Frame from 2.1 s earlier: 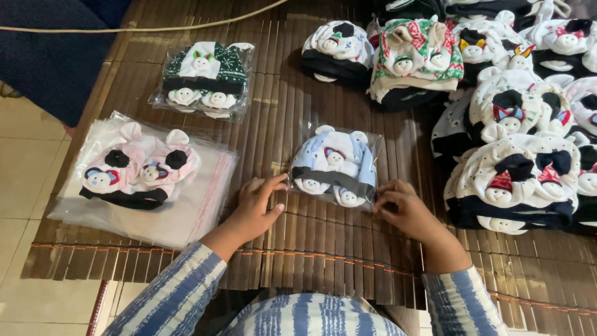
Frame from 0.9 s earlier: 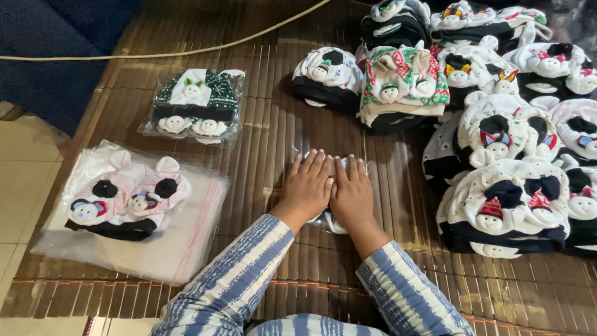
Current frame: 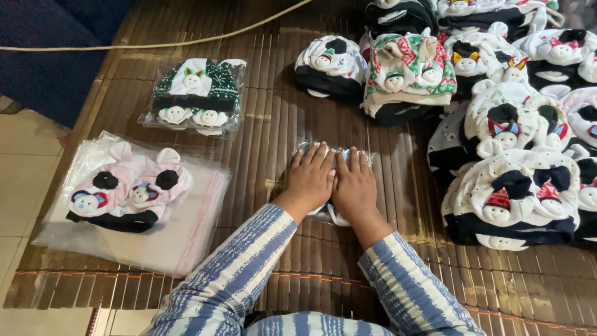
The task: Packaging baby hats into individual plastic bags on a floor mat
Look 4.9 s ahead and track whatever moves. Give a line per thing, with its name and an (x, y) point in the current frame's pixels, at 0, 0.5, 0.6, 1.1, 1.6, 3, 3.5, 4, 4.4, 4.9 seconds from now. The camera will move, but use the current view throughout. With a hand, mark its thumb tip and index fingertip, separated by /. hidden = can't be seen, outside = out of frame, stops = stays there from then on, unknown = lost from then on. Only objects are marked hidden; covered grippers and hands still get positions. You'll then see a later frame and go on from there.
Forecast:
bagged light blue baby hat set: (332, 185) (330, 182) (329, 185) (323, 186) (327, 184) (324, 193) (320, 202) (312, 200) (222, 87) (191, 93)
left hand: (333, 172)/(333, 150) (328, 168)/(326, 144) (323, 158)/(316, 136) (274, 144)/(277, 132) (324, 180)/(322, 154) (284, 185)/(283, 189) (291, 194)/(276, 178) (283, 189)/(276, 165) (177, 86)/(169, 56) (147, 77)/(135, 65)
right hand: (335, 174)/(338, 152) (335, 171)/(340, 151) (335, 169)/(341, 149) (350, 163)/(355, 148) (328, 182)/(330, 157) (312, 244)/(312, 205) (315, 263)/(307, 227) (324, 250)/(324, 215) (339, 233)/(345, 202) (334, 234)/(341, 207)

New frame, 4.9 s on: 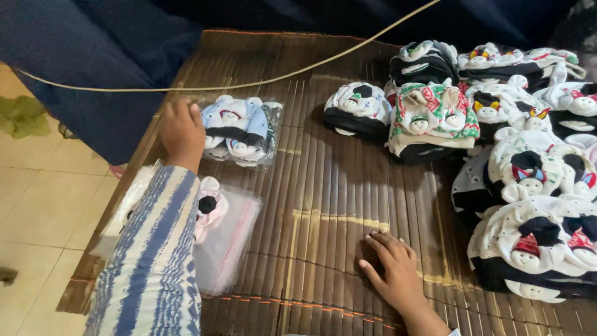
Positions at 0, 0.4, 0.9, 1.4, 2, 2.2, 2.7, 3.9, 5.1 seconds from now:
white baby hat with ears and black brim: (358, 109) (358, 109) (358, 109) (358, 109) (358, 109) (359, 108) (363, 105) (356, 210) (354, 220)
white baby bootie with snowman face: (357, 97) (357, 97) (357, 97) (357, 97) (357, 97) (362, 97) (363, 92) (361, 217) (306, 208)
left hand: (199, 113)/(191, 102) (250, 159)/(250, 129) (272, 156)/(266, 125) (349, 215)/(343, 189) (352, 216)/(343, 191) (351, 213)/(343, 190) (351, 214)/(343, 190) (320, 199)/(318, 196) (304, 236)/(311, 221)
right hand: (362, 265)/(369, 238) (360, 266)/(367, 240) (361, 266)/(366, 240) (377, 223)/(379, 208) (373, 123)/(354, 93) (368, 121)/(357, 99) (374, 101)/(373, 89) (351, 250)/(349, 222) (361, 246)/(361, 231)

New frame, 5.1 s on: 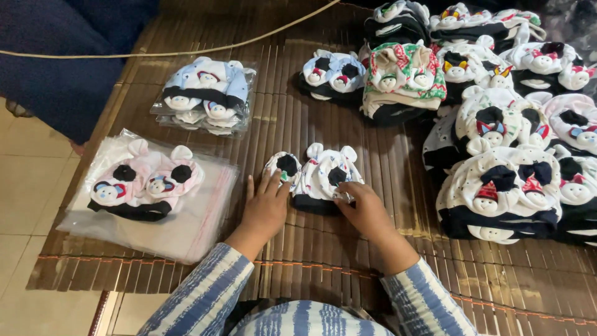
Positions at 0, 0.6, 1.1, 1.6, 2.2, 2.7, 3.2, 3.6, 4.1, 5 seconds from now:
white baby hat with ears and black brim: (326, 179) (326, 179) (326, 179) (326, 179) (334, 172) (335, 172) (336, 177) (333, 174) (343, 171) (339, 173)
white baby bootie with snowman face: (283, 170) (271, 174) (271, 174) (271, 174) (271, 174) (271, 174) (271, 174) (271, 174) (277, 167) (330, 193)
white baby bootie with snowman face: (338, 183) (390, 168) (376, 181) (394, 183) (342, 192) (355, 195) (348, 207) (345, 205) (353, 203) (353, 203)
left hand: (283, 199)/(289, 184) (307, 204)/(293, 179) (308, 208)/(310, 182) (319, 186)/(325, 185) (318, 171)/(325, 167) (334, 184)/(336, 179) (320, 195)/(323, 190) (314, 194)/(321, 186) (316, 197)/(317, 185) (317, 197)/(314, 194)
right hand: (336, 205)/(336, 190) (386, 190)/(389, 186) (369, 214)/(369, 189) (403, 196)/(403, 176) (340, 217)/(331, 200) (346, 209)/(340, 194) (345, 219)/(349, 202) (346, 208)/(351, 198) (271, 193)/(268, 168) (339, 213)/(330, 195)

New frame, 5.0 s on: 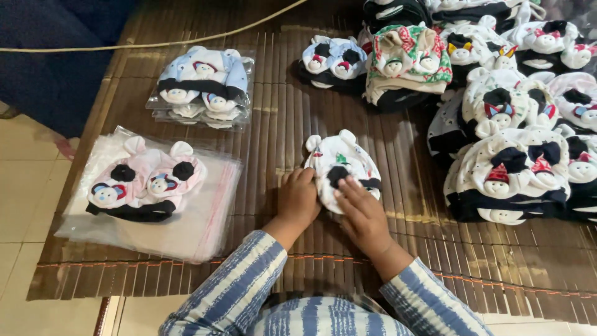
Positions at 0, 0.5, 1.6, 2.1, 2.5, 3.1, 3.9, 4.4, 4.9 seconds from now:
white baby bootie with snowman face: (336, 187) (327, 190) (320, 195) (326, 194) (328, 194) (322, 197) stops
white baby bootie with snowman face: (370, 194) (370, 194) (370, 194) (370, 194) (370, 194) (358, 193) hidden hidden hidden
left hand: (321, 190)/(317, 187) (319, 175)/(318, 171) (304, 188)/(310, 178) (314, 188)/(315, 187) (345, 188)/(342, 190) (361, 201)/(354, 191) (361, 189)/(360, 188) (362, 188)/(359, 189) (357, 208)/(359, 196)
right hand: (345, 206)/(337, 189) (330, 207)/(320, 184) (325, 211)/(322, 189) (365, 192)/(364, 183) (366, 181)/(367, 177) (366, 183)/(366, 179) (367, 188)/(365, 180) (367, 199)/(366, 181) (370, 199)/(367, 189)

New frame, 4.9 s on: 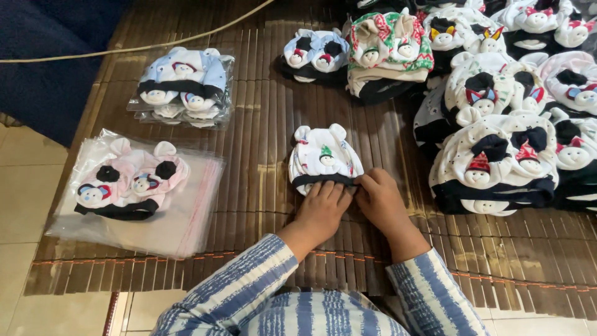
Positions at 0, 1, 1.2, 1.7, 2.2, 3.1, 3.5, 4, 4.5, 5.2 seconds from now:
white baby hat with ears and black brim: (326, 159) (323, 157) (320, 160) (324, 167) (324, 167) (324, 167) (324, 167) (324, 167) (324, 167) (376, 173)
white baby bootie with snowman face: (305, 189) (305, 189) (305, 189) (305, 189) (305, 189) (305, 189) (305, 189) (305, 189) (305, 189) (369, 208)
white baby bootie with snowman face: hidden (338, 197) (338, 197) (338, 197) (338, 197) (338, 197) (338, 197) (338, 197) (338, 197) (399, 205)
clear plastic bag: hidden hidden hidden hidden hidden (151, 207) (184, 211) (265, 222) (280, 226) (284, 192)
left hand: (347, 201)/(348, 189) (298, 188)/(301, 177) (312, 168)/(311, 152) (319, 170)/(310, 140) (231, 205)/(216, 186) (179, 200)/(174, 170) (178, 195)/(174, 171) (184, 197)/(172, 169) (256, 212)/(242, 192) (286, 195)/(284, 169)
right hand: (361, 192)/(356, 182) (349, 183)/(343, 175) (339, 164)/(332, 149) (324, 167)/(325, 143) (300, 181)/(297, 163) (203, 188)/(201, 191) (237, 184)/(230, 187) (317, 199)/(306, 197) (355, 175)/(371, 167) (393, 183)/(402, 164)

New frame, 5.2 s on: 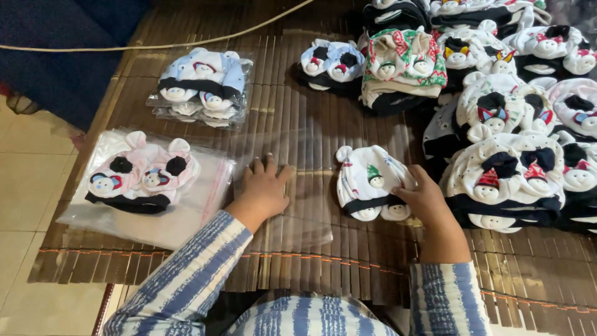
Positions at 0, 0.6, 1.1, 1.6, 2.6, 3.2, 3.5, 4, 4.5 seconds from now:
white baby hat with ears and black brim: (375, 179) (378, 180) (378, 180) (367, 169) (368, 176) (370, 178) (373, 179) (382, 178) (391, 185)
white baby bootie with snowman face: (365, 212) (369, 215) (377, 215) hidden hidden hidden hidden hidden hidden
clear plastic bag: (283, 191) (278, 179) (278, 179) (278, 179) (277, 184) (284, 177) (290, 176) (297, 161) (299, 148)
left hand: (285, 195)/(285, 169) (360, 195)/(370, 195) (361, 200)/(365, 196) (364, 195)/(364, 186) (270, 255)/(274, 225) (276, 232)/(278, 213) (284, 225)/(284, 213) (283, 205)/(289, 205) (304, 193)/(302, 190)
right hand: (391, 190)/(402, 172) (390, 194)/(405, 169) (390, 195)/(412, 183) (361, 199)/(371, 177) (376, 203)/(380, 185) (381, 198)/(390, 188) (385, 196)/(393, 186) (392, 194)/(401, 186) (402, 206)/(412, 193)

